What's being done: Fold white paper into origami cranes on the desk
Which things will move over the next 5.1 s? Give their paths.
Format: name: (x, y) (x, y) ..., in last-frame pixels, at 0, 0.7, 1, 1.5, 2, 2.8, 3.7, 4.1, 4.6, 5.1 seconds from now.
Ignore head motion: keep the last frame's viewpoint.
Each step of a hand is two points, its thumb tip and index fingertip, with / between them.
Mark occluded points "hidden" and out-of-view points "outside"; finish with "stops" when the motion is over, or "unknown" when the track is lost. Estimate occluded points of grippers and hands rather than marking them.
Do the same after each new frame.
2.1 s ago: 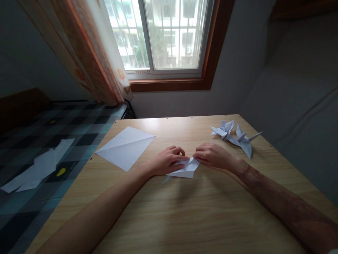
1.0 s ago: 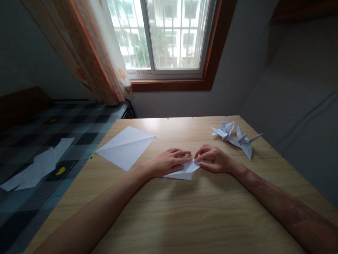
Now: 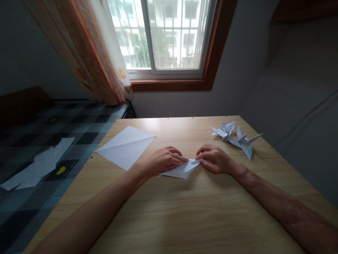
partly folded white origami paper: (183, 169) (183, 170) (182, 168) (188, 164) (187, 165) (185, 167) (188, 160) stops
left hand: (181, 165)/(191, 167) (180, 165)/(189, 168) (180, 164)/(186, 166) (184, 162)/(180, 159) (184, 161)/(181, 161) (181, 159)/(185, 163) (189, 167)/(189, 164) (189, 166)/(187, 166) (190, 164)/(181, 167) (188, 169)/(181, 169)
right hand: (200, 162)/(195, 163) (202, 160)/(205, 167) (202, 155)/(199, 157) (193, 164)/(188, 155) (192, 167)/(184, 151) (193, 163)/(187, 154) (194, 159)/(197, 160) (195, 160)/(194, 160) (195, 159)/(194, 159) (193, 161)/(196, 163)

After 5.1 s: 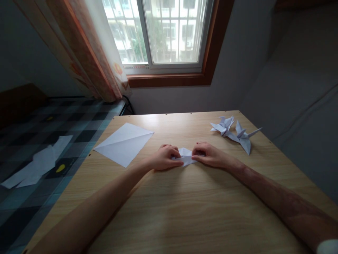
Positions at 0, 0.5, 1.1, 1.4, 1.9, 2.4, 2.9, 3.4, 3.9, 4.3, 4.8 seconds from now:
left hand: (186, 164)/(179, 164) (189, 169)/(184, 164) (187, 162)/(178, 166) (187, 160)/(175, 164) (186, 158)/(175, 162) (186, 158)/(175, 161) (184, 158)/(173, 159) (180, 150)/(169, 149) (184, 156)/(180, 155) (182, 155)/(183, 152) (185, 157)/(187, 144)
right hand: (191, 157)/(194, 159) (192, 158)/(194, 159) (193, 158)/(194, 159) (195, 158)/(194, 158) (197, 160)/(200, 161) (198, 160)/(205, 162) (200, 161)/(206, 161) (200, 161)/(206, 161) (194, 167)/(203, 169) (192, 154)/(186, 145) (191, 157)/(185, 142)

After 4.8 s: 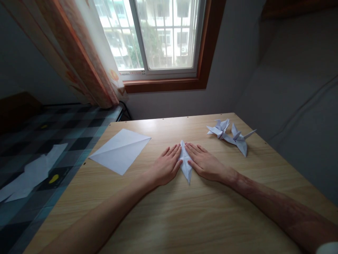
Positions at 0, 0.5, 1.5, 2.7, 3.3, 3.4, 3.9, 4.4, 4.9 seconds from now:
partly folded white origami paper: (185, 162) (185, 162) (188, 162) (187, 164) (182, 164) (181, 165) (181, 166) stops
left hand: (182, 161)/(184, 148) (179, 158)/(180, 146) (182, 160)/(183, 148) (181, 162)/(183, 162) (179, 159)/(181, 157) (178, 159)/(181, 157) (181, 164)/(176, 158) (181, 162)/(175, 158) (176, 160)/(172, 160)
right hand: (188, 162)/(183, 147) (189, 161)/(183, 147) (192, 157)/(183, 147) (192, 158)/(185, 153) (190, 161)/(185, 154) (190, 161)/(183, 153) (190, 161)/(183, 160) (190, 162)/(181, 161) (189, 165)/(178, 160)

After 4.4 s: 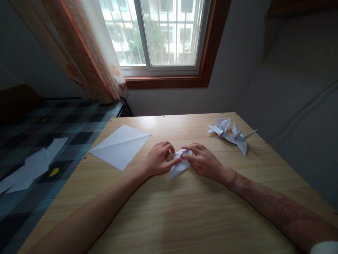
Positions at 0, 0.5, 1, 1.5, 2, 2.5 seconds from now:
partly folded white origami paper: (180, 163) (179, 164) (179, 161) (178, 159) (176, 157) (174, 157)
left hand: (181, 159)/(175, 155) (176, 158)/(172, 157) (174, 154)/(175, 155) (174, 152)/(174, 151) (171, 149)/(172, 151) (165, 151)/(167, 154)
right hand: (190, 160)/(181, 158) (189, 162)/(177, 157) (184, 167)/(177, 153) (184, 166)/(177, 155) (184, 166)/(178, 155) (184, 166)/(175, 156)

